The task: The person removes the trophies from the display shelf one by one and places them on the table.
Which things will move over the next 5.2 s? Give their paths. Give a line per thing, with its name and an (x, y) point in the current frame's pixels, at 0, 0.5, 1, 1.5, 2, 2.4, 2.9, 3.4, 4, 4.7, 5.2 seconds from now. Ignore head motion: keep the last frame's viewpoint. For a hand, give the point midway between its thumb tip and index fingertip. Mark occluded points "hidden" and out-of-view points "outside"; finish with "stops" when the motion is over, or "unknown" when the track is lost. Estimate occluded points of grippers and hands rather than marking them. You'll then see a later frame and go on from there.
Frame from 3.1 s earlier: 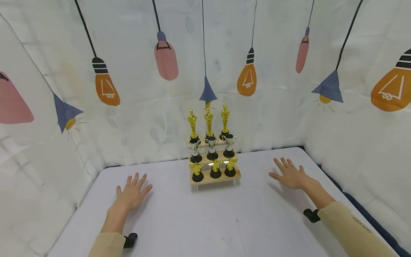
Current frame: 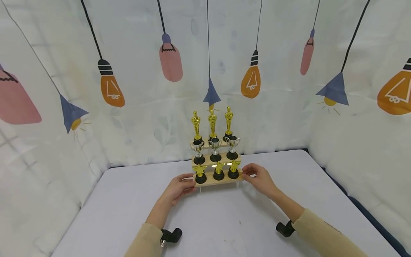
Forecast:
gold star trophy: (234, 170) (234, 170) (233, 169) (233, 170) (236, 170) (235, 171) (230, 177) (224, 184) (218, 192) (209, 197) (204, 199)
right hand: (237, 175) (231, 174) (230, 174) (229, 174) (232, 175) (231, 175) (224, 183) (218, 187) (212, 197) (202, 202) (199, 203)

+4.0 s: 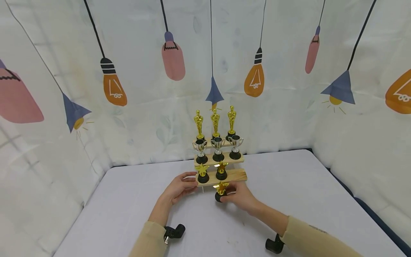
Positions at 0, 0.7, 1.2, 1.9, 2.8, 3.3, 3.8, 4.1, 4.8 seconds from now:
gold star trophy: (221, 192) (212, 197) (207, 198) stops
right hand: (214, 197) (205, 202) (201, 203) (202, 202) (216, 191) (221, 175) (216, 174) stops

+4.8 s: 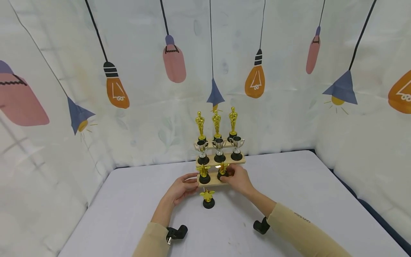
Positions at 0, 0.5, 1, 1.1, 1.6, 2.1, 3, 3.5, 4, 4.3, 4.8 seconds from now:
gold star trophy: (222, 171) (222, 173) (224, 174) (224, 175) (225, 178) (224, 184) (224, 194) (224, 196) stops
right hand: (216, 177) (216, 178) (217, 179) (217, 179) (218, 183) (217, 189) (216, 196) (217, 197) (217, 200) (217, 200) (220, 202)

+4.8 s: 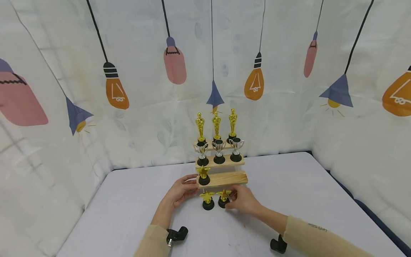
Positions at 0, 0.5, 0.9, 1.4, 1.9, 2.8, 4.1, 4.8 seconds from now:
gold star trophy: (204, 176) (204, 176) (204, 176) (204, 176) (204, 176) (203, 176) (213, 175) (226, 174)
right hand: (220, 203) (227, 200) (231, 191) (224, 180) (209, 180) (199, 180) (208, 180) (222, 178)

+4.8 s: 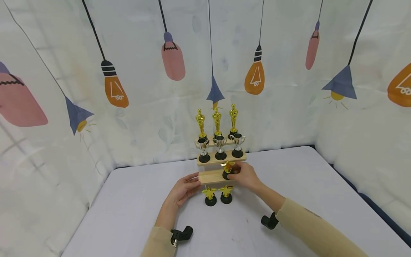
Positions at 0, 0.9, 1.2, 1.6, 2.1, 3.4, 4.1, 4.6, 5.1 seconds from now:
gold star trophy: (227, 170) (233, 169) (234, 169) (237, 168) (242, 171) (241, 188) (241, 191) stops
right hand: (224, 174) (228, 174) (229, 174) (232, 172) (236, 175) (235, 193) (235, 195) (235, 196) (240, 195)

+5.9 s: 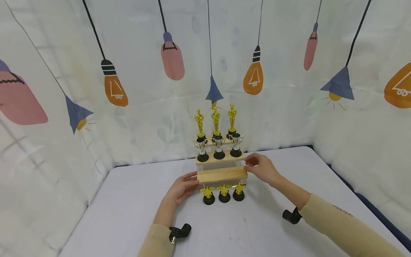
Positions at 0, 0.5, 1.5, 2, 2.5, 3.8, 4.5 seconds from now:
silver cup trophy: (236, 145) (236, 145) (236, 145) (236, 145) (236, 146) (229, 157) (224, 166)
right hand: (240, 166) (236, 155) (231, 149) (230, 150) (230, 151) (223, 164) (217, 173)

